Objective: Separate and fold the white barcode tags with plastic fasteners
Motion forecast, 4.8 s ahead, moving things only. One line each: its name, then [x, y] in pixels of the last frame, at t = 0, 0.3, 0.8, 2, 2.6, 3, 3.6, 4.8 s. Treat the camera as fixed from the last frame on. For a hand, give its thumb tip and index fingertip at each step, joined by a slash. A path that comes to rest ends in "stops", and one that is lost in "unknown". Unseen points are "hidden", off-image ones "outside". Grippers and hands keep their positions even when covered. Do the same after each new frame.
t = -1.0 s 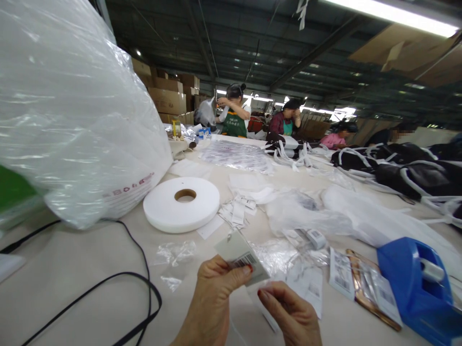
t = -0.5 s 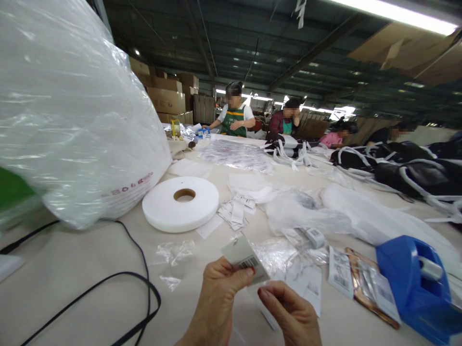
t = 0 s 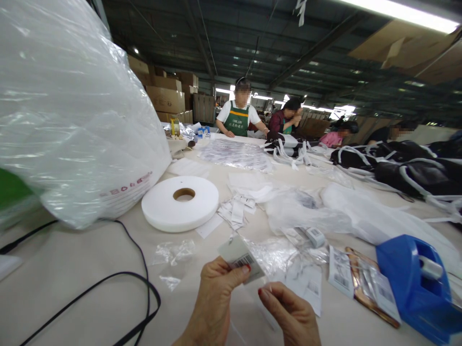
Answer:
left hand: [254, 266]/[255, 259] [252, 267]/[253, 261] [252, 269]/[255, 261] [252, 269]/[253, 260] [250, 270]/[252, 261] [252, 273]/[253, 265] [250, 273]/[250, 263] [252, 282]/[259, 268]
right hand: [263, 292]/[260, 299] [262, 289]/[259, 299] [263, 289]/[259, 299] [265, 287]/[260, 300] [260, 291]/[258, 295] [259, 291]/[256, 299] [260, 289]/[256, 292] [251, 297]/[250, 300]

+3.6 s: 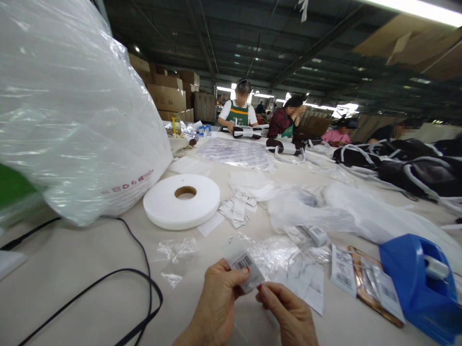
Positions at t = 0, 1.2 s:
left hand: [252, 271]/[252, 261] [254, 280]/[261, 266]
right hand: [262, 287]/[258, 290] [253, 294]/[252, 298]

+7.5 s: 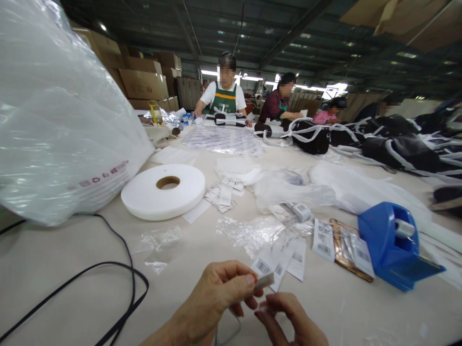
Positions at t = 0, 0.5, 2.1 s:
white barcode tags with plastic fastener: [254, 287] [239, 299] [247, 289]
left hand: [261, 276]/[264, 287] [246, 274]/[259, 300] [259, 295]/[265, 312]

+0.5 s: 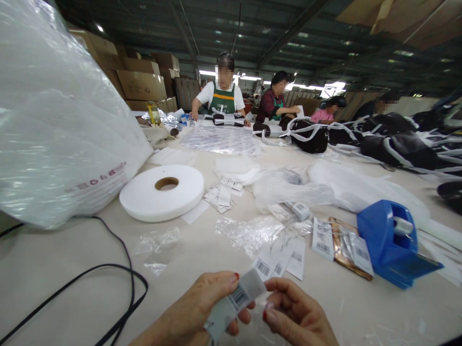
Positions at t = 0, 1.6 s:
white barcode tags with plastic fastener: [237, 299] [246, 289]
left hand: [244, 274]/[257, 300] [257, 295]/[264, 312]

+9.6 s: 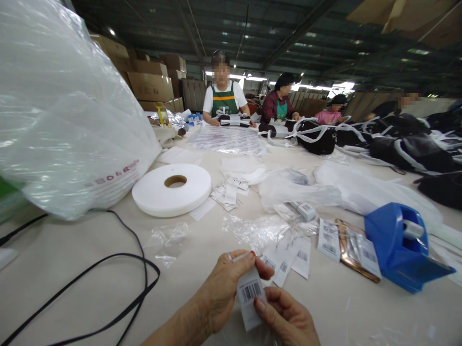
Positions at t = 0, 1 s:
white barcode tags with plastic fastener: [250, 294] [259, 311]
left hand: [258, 255]/[265, 272] [265, 267]/[270, 276]
right hand: [258, 303]/[255, 300] [263, 289]/[263, 295]

